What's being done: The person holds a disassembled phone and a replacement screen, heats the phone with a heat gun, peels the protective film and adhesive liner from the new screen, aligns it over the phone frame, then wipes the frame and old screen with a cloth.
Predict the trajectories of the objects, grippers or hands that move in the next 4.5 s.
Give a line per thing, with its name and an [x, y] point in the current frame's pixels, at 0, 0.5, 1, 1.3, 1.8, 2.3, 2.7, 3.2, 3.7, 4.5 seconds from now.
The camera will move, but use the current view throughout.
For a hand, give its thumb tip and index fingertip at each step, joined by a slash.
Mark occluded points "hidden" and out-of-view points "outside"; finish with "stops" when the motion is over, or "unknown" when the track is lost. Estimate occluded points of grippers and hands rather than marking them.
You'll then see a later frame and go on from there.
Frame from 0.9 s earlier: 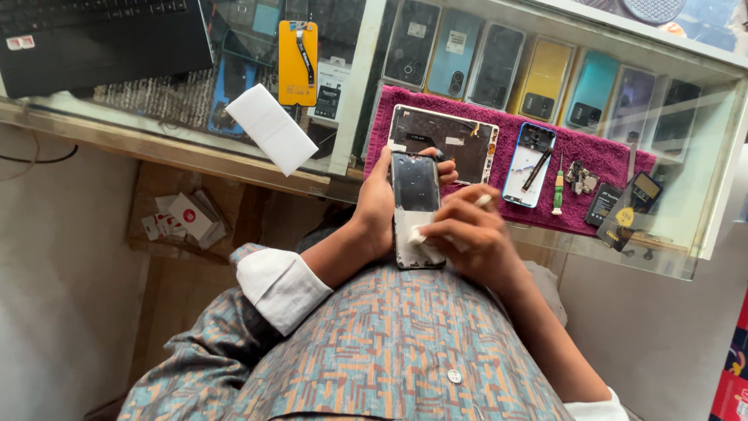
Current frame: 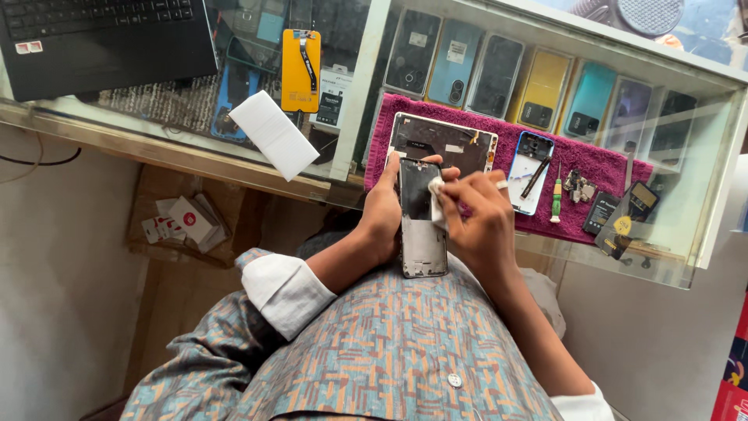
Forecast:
disassembled phone frame: [423, 218] [422, 216] [425, 220] [426, 226] [423, 219] [420, 222] [418, 224] [417, 226] [372, 194] [385, 207]
white wiping cloth: [437, 201] [434, 226] [440, 197] [412, 192] [411, 224] [414, 249] [454, 231] [438, 216] [499, 228] [581, 118]
black and yellow screen protector pack: [626, 220] [626, 220] [626, 220] [626, 220] [626, 220] [626, 220] [626, 220] [626, 220] [626, 220] [638, 208]
left hand: [391, 154]/[441, 158] [388, 149]/[443, 152] [396, 155]/[444, 158] [396, 157]/[434, 170] [391, 157]/[437, 168] [391, 160]/[440, 167] [385, 158]/[435, 168] [384, 157]/[434, 166] [327, 137]/[380, 133] [345, 153]/[400, 148]
right hand: [443, 194]/[444, 185] [437, 223]/[439, 214] [442, 187]/[443, 179] [421, 189]/[420, 180] [414, 222]/[415, 215] [421, 251]/[424, 244] [463, 225]/[463, 218] [439, 223]/[444, 217] [527, 220]/[507, 211] [624, 202]/[641, 203]

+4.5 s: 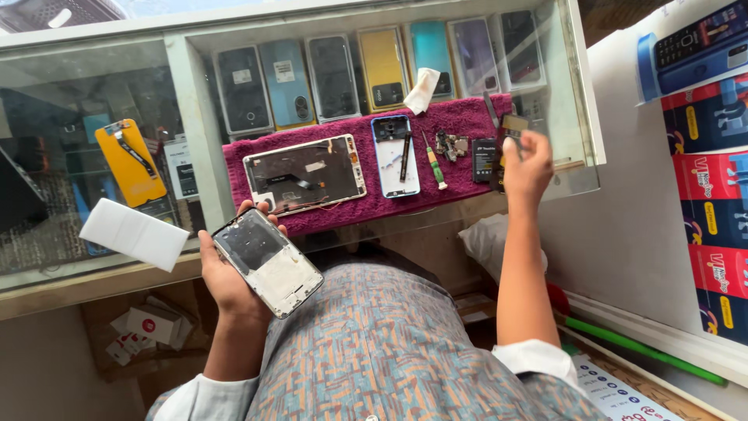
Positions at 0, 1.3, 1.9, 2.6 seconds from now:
disassembled phone frame: [268, 262] [335, 255] [333, 260] [366, 249]
black phone battery: [484, 160] [485, 153] [540, 145] [567, 140]
black and yellow screen protector pack: [510, 146] [556, 130] stops
left hand: [202, 232]/[251, 202] [273, 221]/[319, 195] [269, 229]/[315, 201] [306, 208]/[354, 187]
right hand: [507, 139]/[523, 133] [468, 166]/[501, 146] [541, 145]/[554, 132] [528, 200]/[510, 227]

